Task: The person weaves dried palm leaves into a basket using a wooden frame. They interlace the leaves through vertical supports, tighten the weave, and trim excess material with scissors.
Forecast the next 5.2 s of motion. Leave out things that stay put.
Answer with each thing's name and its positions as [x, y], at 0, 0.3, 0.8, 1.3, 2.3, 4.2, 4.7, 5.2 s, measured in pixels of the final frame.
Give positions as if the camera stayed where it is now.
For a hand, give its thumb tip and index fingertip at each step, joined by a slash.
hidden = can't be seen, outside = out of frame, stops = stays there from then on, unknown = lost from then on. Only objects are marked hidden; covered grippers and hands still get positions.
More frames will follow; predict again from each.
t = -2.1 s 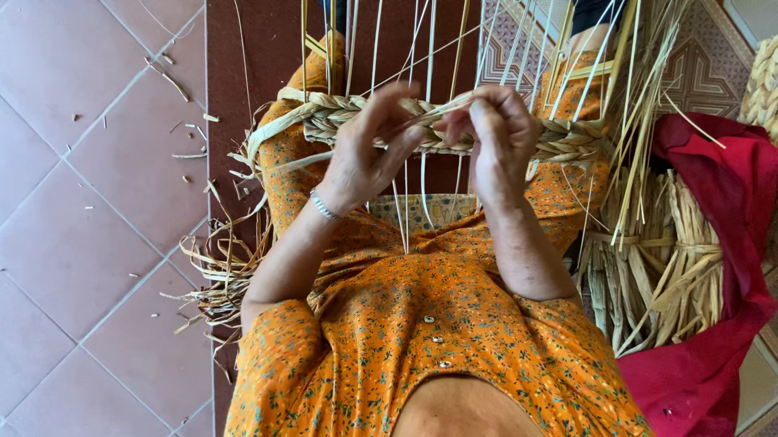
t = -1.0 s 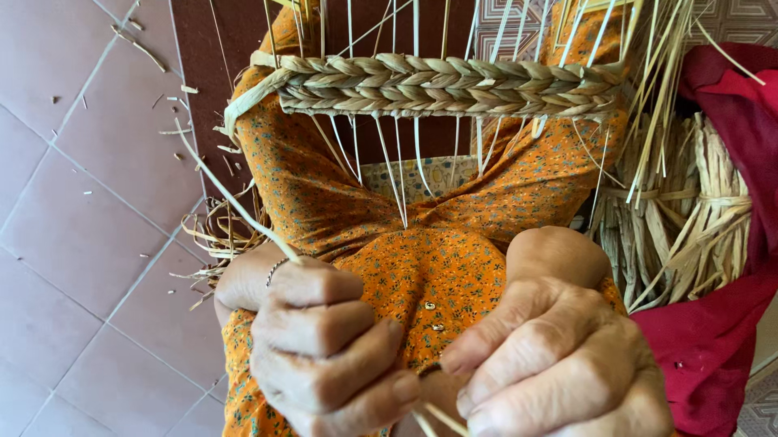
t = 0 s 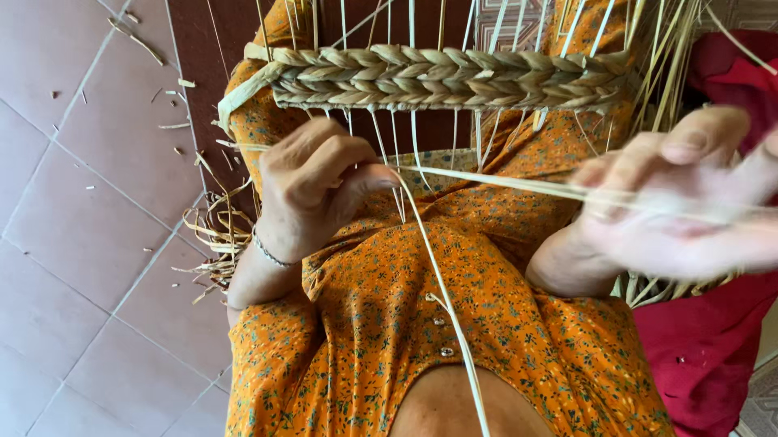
woven basket on a frame: [444, 79] [444, 79] [444, 79] [444, 79] [444, 79] [444, 79] [444, 79] [404, 76]
thin pale strip: [401, 185] [414, 176] [407, 138] [387, 159] [510, 115] outside [517, 164] [285, 167]
pale flat palm leaf: [246, 89] [246, 89] [246, 89] [246, 89] [246, 89] [246, 89] [246, 89] [226, 69]
left hand: [401, 180]/[367, 163] [405, 179]/[388, 154] [374, 121]/[363, 120] [389, 98]/[388, 82] [443, 156]/[457, 144] [510, 202]/[529, 178] [484, 76]/[494, 36] [224, 89]/[231, 78]
right hand: [743, 158]/[693, 148] [487, 181]/[463, 173] [533, 91]/[505, 101] [537, 27]/[509, 42] [533, 103]/[517, 77] outside [506, 139]/[512, 133] [380, 68]/[387, 77]

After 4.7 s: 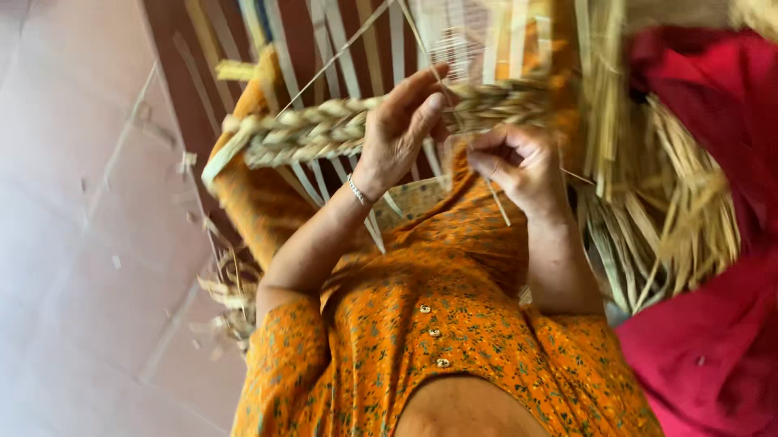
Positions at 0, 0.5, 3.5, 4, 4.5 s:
woven basket on a frame: [383, 121] [373, 108] [370, 107] [361, 107] [378, 108]
thin pale strip: [484, 176] [270, 203] hidden [260, 167] [262, 179]
pale flat palm leaf: [226, 155] [222, 117] [197, 127] [192, 117] [204, 104]
left hand: [436, 102]/[442, 66] [208, 139]/[214, 129] [265, 80]/[267, 77] [240, 79]/[246, 78] [259, 89]/[254, 85]
right hand: [471, 154]/[475, 149] [344, 105]/[353, 112] unknown

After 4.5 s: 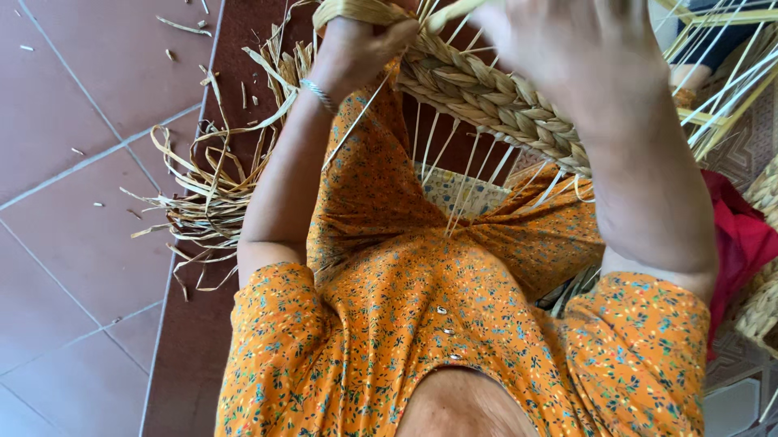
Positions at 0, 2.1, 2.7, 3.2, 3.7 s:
woven basket on a frame: [523, 115] [529, 132] [524, 109] [555, 110] [550, 111]
thin pale strip: [357, 120] [366, 115] [340, 119] [343, 120] [346, 121]
pale flat palm leaf: [356, 10] outside outside outside hidden
long tan palm leaf: hidden [479, 138] [487, 128] [481, 94] [481, 91]
left hand: [416, 28]/[412, 19] [428, 11]/outside [423, 7]/outside [438, 11]/outside [439, 12]/outside

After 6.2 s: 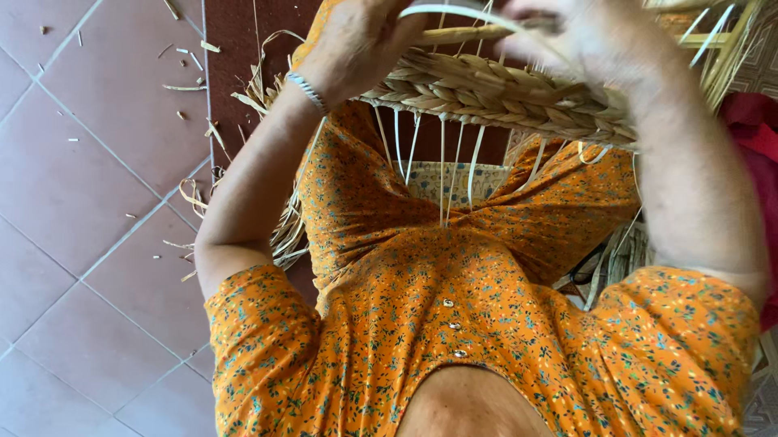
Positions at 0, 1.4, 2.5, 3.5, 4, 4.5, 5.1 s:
woven basket on a frame: [492, 95] [515, 97] [501, 100] [516, 99] [523, 96] [520, 98] [517, 93]
pale flat palm leaf: [456, 35] [491, 26] [508, 77] hidden hidden hidden hidden
long tan palm leaf: hidden [491, 95] [500, 101] [514, 76] [523, 96] [483, 49] [491, 60]
left hand: [412, 14]/[409, 11] [449, 45]/[432, 30] [438, 10]/[428, 24] [450, 27]/[474, 22] [475, 41]/[468, 33] [457, 44]/[448, 38] [470, 10]/outside

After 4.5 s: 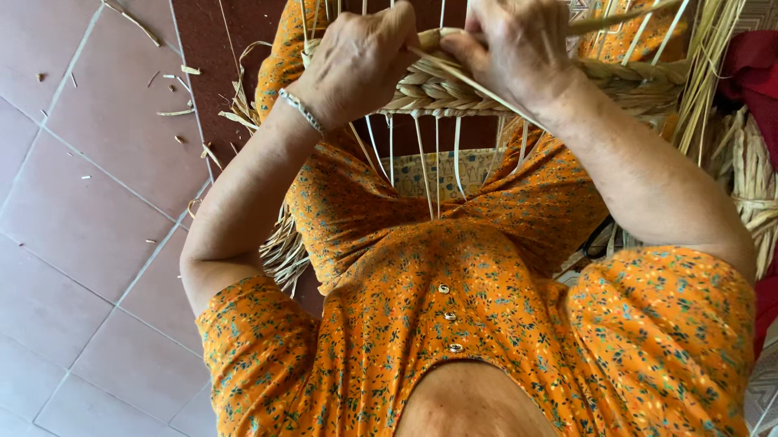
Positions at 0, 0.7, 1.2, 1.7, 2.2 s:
long tan palm leaf: [444, 42] [449, 53] [471, 64] [474, 76] [472, 78]
left hand: [410, 43]/[399, 39] [427, 5]/outside [422, 49]/[445, 29] [440, 19]/[439, 5] [441, 14]/[430, 10]
right hand: [451, 40]/[480, 35] [479, 67]/[484, 67] outside/[523, 16] unknown

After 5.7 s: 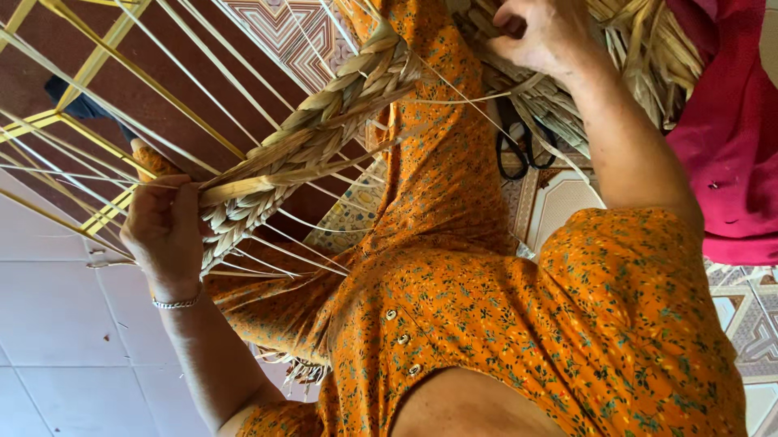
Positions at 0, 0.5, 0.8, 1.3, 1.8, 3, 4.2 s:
woven basket on a frame: [304, 140] [312, 148] [319, 142] [287, 151] [292, 144] [286, 163] [304, 142]
long tan palm leaf: [292, 177] [285, 177] [280, 163] [228, 173] [231, 175] [239, 128] [310, 84]
greyish dried palm leaf: [511, 30] [418, 72] [356, 100] [211, 165] [222, 156] [299, 141] [330, 95]
left hand: [188, 186]/[187, 185] [200, 176]/[193, 173] [207, 162]/[196, 160] [212, 180]/[207, 188] [201, 146]/[186, 156] [210, 146]/[202, 138] [247, 120]/[253, 111]

